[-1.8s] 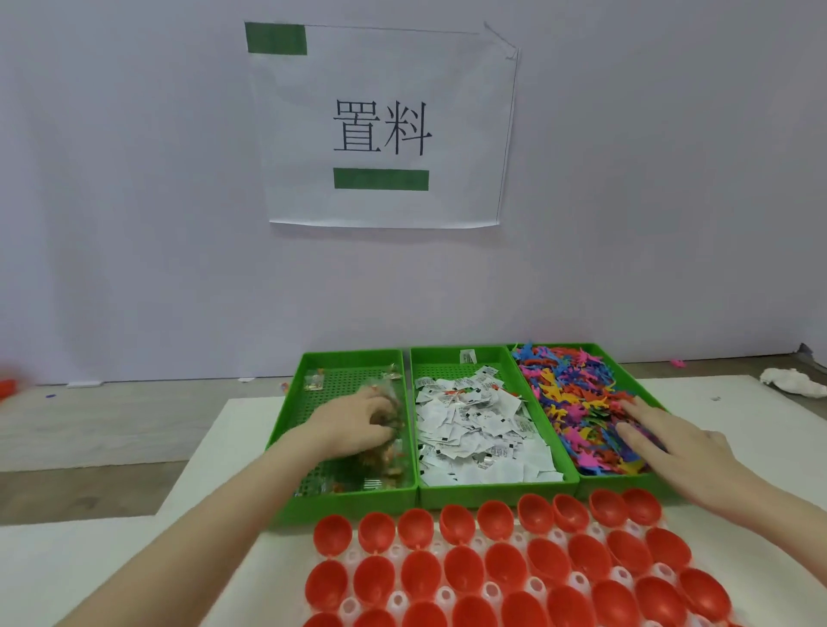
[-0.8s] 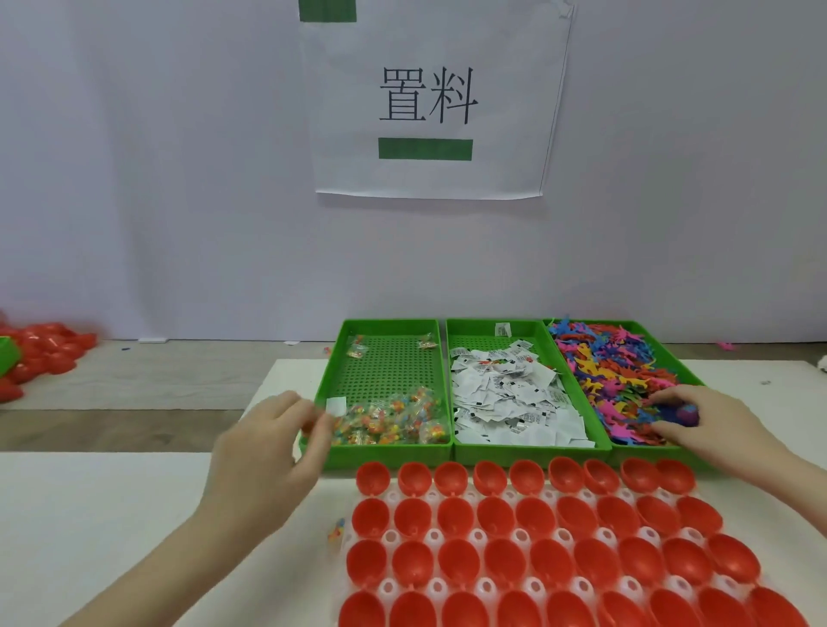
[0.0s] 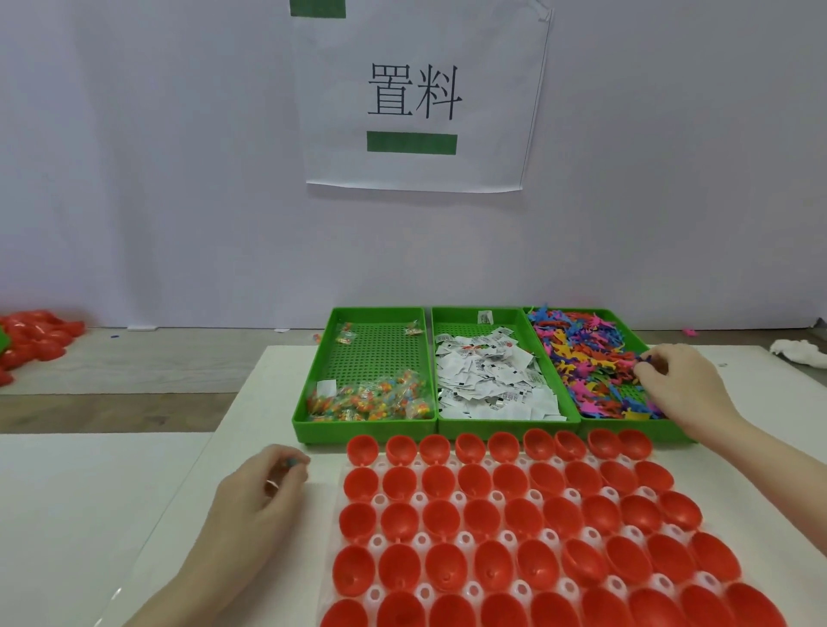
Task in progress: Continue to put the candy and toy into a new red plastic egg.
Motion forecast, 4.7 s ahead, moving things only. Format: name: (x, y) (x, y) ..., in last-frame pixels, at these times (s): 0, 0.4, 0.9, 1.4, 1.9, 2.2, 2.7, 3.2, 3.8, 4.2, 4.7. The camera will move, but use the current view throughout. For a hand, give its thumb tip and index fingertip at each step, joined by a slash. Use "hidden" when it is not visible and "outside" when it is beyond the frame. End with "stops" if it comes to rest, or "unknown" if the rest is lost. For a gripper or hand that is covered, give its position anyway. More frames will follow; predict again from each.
dark blue toy dinosaur: (646, 362) hidden hidden hidden hidden hidden (467, 412) (461, 393) (453, 379) (423, 387) (412, 423)
clear-wrapped candy: (287, 471) hidden hidden hidden hidden hidden (368, 447) (360, 439) (351, 430) (338, 435) (330, 438)
white paper slip: hidden hidden hidden (517, 374) (507, 369) (519, 348) (424, 436) (414, 424) (400, 405) (390, 397) (390, 426)
left hand: (302, 464)/(313, 470) (338, 333)/(319, 372) (361, 374)/(344, 382) (342, 363)/(333, 386) (353, 369)/(346, 393) (360, 376)/(363, 391) (403, 440)/(410, 467) (398, 434)/(403, 461) (401, 402)/(372, 447) (395, 409)/(400, 446) (395, 439)/(396, 448)
right hand: (635, 363)/(641, 379) (559, 362)/(545, 370) (485, 387)/(490, 393) (498, 369)/(508, 376) (504, 382)/(510, 384) (500, 348)/(537, 372) (410, 474)/(473, 465) (396, 462)/(422, 445) (416, 336)/(386, 353) (407, 412)/(398, 348) (399, 442)/(378, 406)

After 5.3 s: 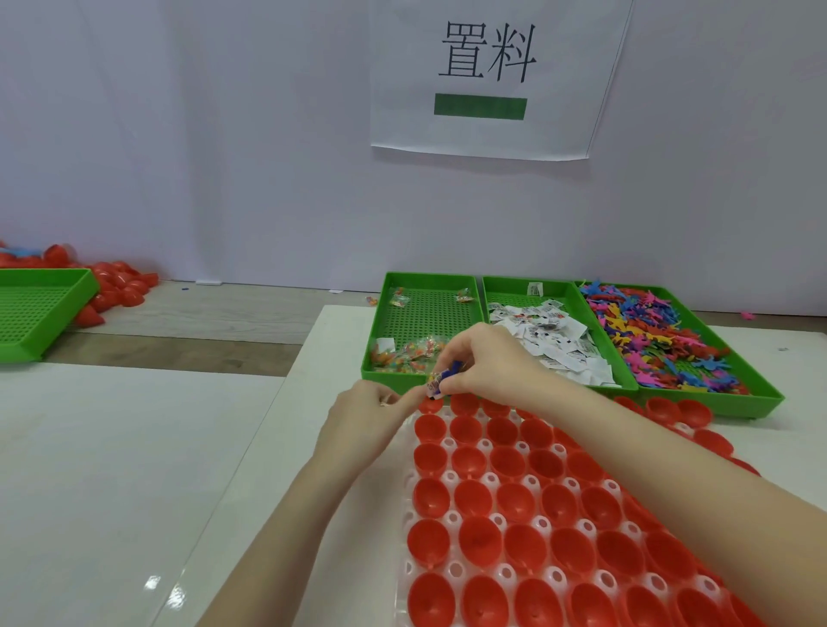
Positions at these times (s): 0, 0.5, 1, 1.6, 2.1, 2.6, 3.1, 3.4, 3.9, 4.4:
dark blue toy dinosaur: (448, 374) (432, 385) (431, 394) stops
light blue toy dinosaur: hidden hidden hidden hidden hidden (693, 368) (706, 340) (666, 337) (563, 330) (521, 343)
clear-wrapped candy: hidden hidden hidden hidden (467, 344) hidden hidden hidden hidden (497, 359)
white paper slip: hidden hidden hidden hidden hidden hidden (519, 320) (535, 315) (546, 328) (510, 347)
left hand: (426, 382)/(393, 422) (431, 391)/(424, 424) (425, 394)/(418, 409) (410, 382)/(407, 372) (485, 324)/(467, 329) (514, 335)/(512, 341) (524, 315)/(522, 324) (536, 306)/(534, 318) (552, 320)/(556, 337) (512, 291)/(587, 334)
right hand: (433, 385)/(430, 375) (421, 399)/(418, 375) (450, 379)/(447, 392) (532, 338)/(526, 333) (666, 378)/(686, 372) (710, 371)/(701, 359) (711, 341)/(699, 331) (663, 320)/(648, 304) (569, 348)/(559, 330) (514, 349)/(494, 312)

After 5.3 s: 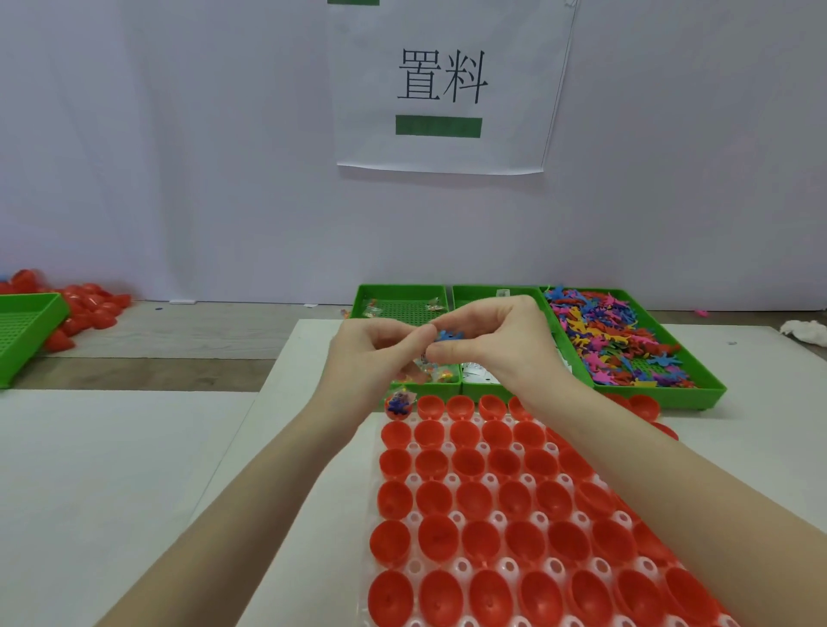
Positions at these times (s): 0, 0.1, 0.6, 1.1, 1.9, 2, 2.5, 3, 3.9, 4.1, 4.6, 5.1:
light blue toy dinosaur: (448, 337) (441, 341) (436, 390) (435, 397) (428, 401) (429, 398) stops
clear-wrapped candy: (430, 361) (429, 359) (430, 392) hidden hidden hidden (431, 409) stops
white paper slip: (435, 352) (431, 355) (434, 393) hidden hidden hidden (427, 399) stops
purple toy dinosaur: hidden hidden hidden hidden hidden hidden hidden (631, 333) hidden hidden (524, 322) (514, 330)
clear-wrapped candy: hidden hidden hidden hidden hidden hidden hidden (389, 350) (400, 325) hidden hidden hidden
white paper slip: hidden hidden hidden hidden hidden hidden hidden hidden (533, 333) (531, 333) (475, 354) (466, 338)
left hand: (433, 324)/(441, 339) (428, 330)/(437, 338) (437, 397)/(425, 358) (438, 400)/(434, 382) (438, 401)/(426, 408) (439, 398)/(428, 393) (394, 343)/(387, 327) (400, 341)/(396, 330) (420, 316)/(407, 298) (435, 333)/(447, 329) (464, 318)/(500, 336) (473, 321)/(486, 335)
right hand: (419, 352)/(425, 325) (423, 346)/(420, 319) (427, 374)/(421, 372) (427, 385)/(428, 384) (437, 382)/(437, 389) (429, 382)/(430, 377) (600, 376)/(620, 369) (631, 328)/(618, 329) (532, 317)/(530, 325) (527, 317)/(527, 316) (464, 334)/(460, 337) (499, 315)/(476, 284)

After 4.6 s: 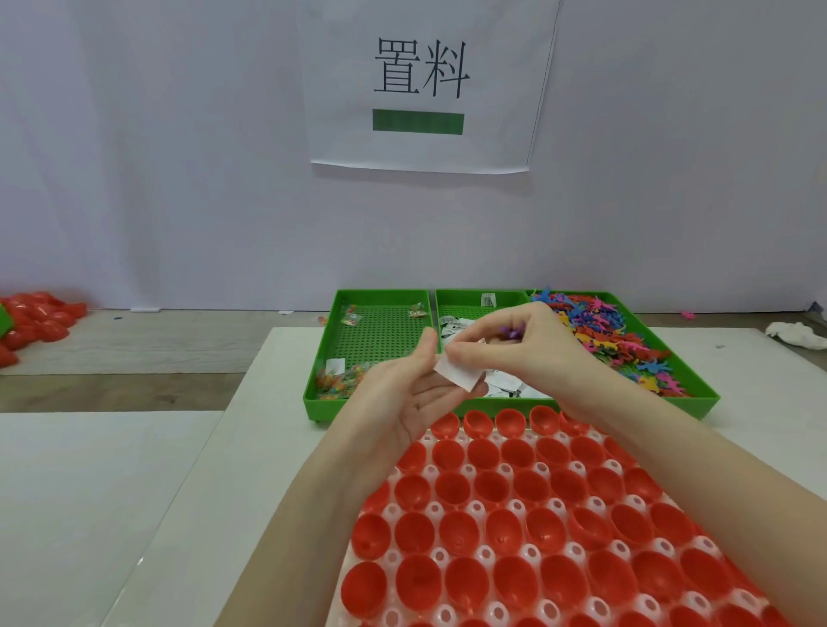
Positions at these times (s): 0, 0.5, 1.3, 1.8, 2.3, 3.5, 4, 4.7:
purple toy dinosaur: (512, 335) (499, 346) (472, 371) (451, 382) (440, 417) (451, 420) stops
clear-wrapped candy: hidden hidden (458, 357) (456, 361) (444, 418) hidden (445, 427) (445, 427)
white paper slip: (459, 370) (446, 353) (473, 388) (458, 389) (442, 421) stops
left hand: (446, 331)/(485, 350) (455, 335)/(471, 350) (473, 363)/(494, 382) (449, 372)/(441, 342) (459, 425)/(437, 350) (464, 412)/(440, 352) (387, 377)/(374, 361) (344, 321)/(355, 310)
right hand: (446, 348)/(442, 352) (484, 327)/(459, 293) (461, 366)/(446, 345) (451, 367)/(451, 364) (442, 404)/(431, 399) (529, 315)/(526, 318) (585, 381)/(592, 369) (491, 377)/(519, 379)

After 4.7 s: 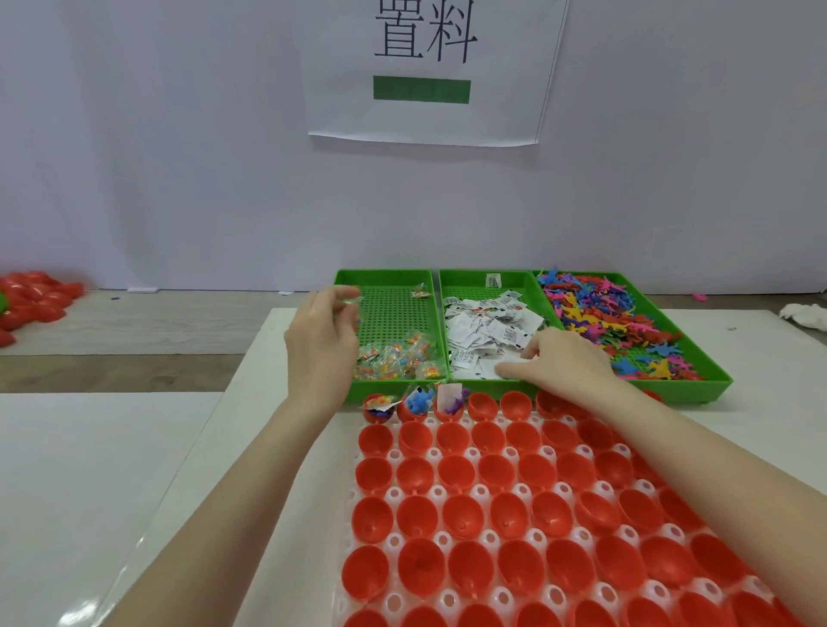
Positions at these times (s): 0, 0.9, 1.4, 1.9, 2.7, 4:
orange-red toy dinosaur: hidden hidden (516, 310) (505, 303) (514, 321) (490, 386)
clear-wrapped candy: (351, 304) (434, 333) hidden hidden hidden (477, 391)
white paper slip: hidden (475, 303) (468, 314) (470, 325) (496, 310) (477, 388)
left hand: (344, 301)/(356, 290) (424, 317)/(439, 309) (466, 312)/(479, 305) (466, 312)/(473, 301) (481, 313)/(499, 296) (502, 399)/(493, 346)
right hand: (496, 359)/(525, 362) (466, 296)/(444, 310) (454, 310)/(447, 260) (479, 317)/(480, 237) (491, 351)/(496, 268) (479, 386)/(481, 386)

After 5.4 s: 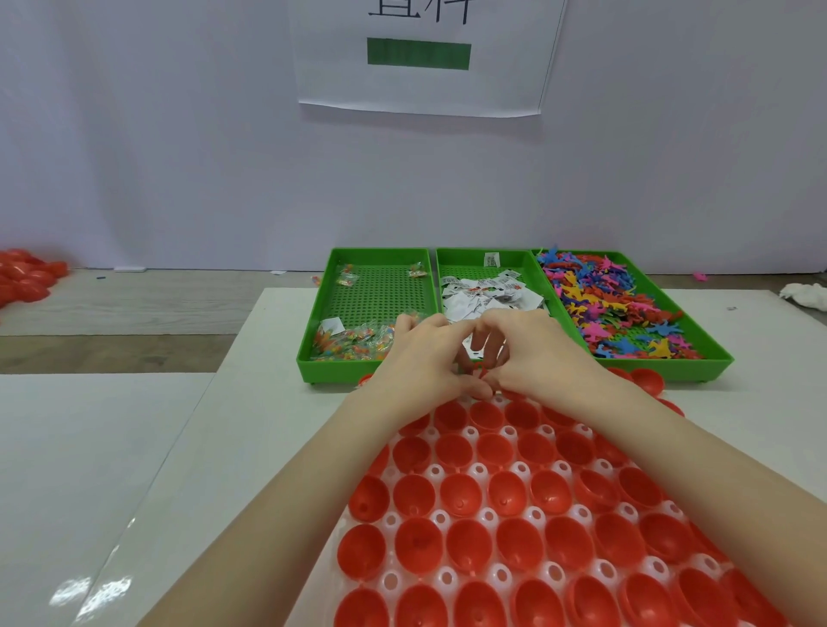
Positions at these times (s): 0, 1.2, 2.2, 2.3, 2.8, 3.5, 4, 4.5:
red toy dinosaur: hidden hidden hidden hidden (635, 300) hidden hidden (617, 310)
clear-wrapped candy: hidden hidden hidden (385, 332) (367, 313) hidden hidden hidden
white paper slip: hidden hidden hidden hidden hidden (532, 337) (529, 318) (529, 325)
left hand: (499, 389)/(481, 340) (496, 384)/(478, 368) (394, 328)/(367, 339) (399, 319)/(376, 332) (386, 304)/(376, 323) (375, 286)/(364, 333) (510, 313)/(523, 302) (533, 325)/(536, 332)
right hand: (481, 378)/(472, 349) (470, 362)/(470, 356) (580, 342)/(585, 329) (583, 334)/(590, 323) (644, 311)/(627, 299) (507, 338)/(533, 331) (505, 311)/(508, 315) (509, 343)/(537, 264)

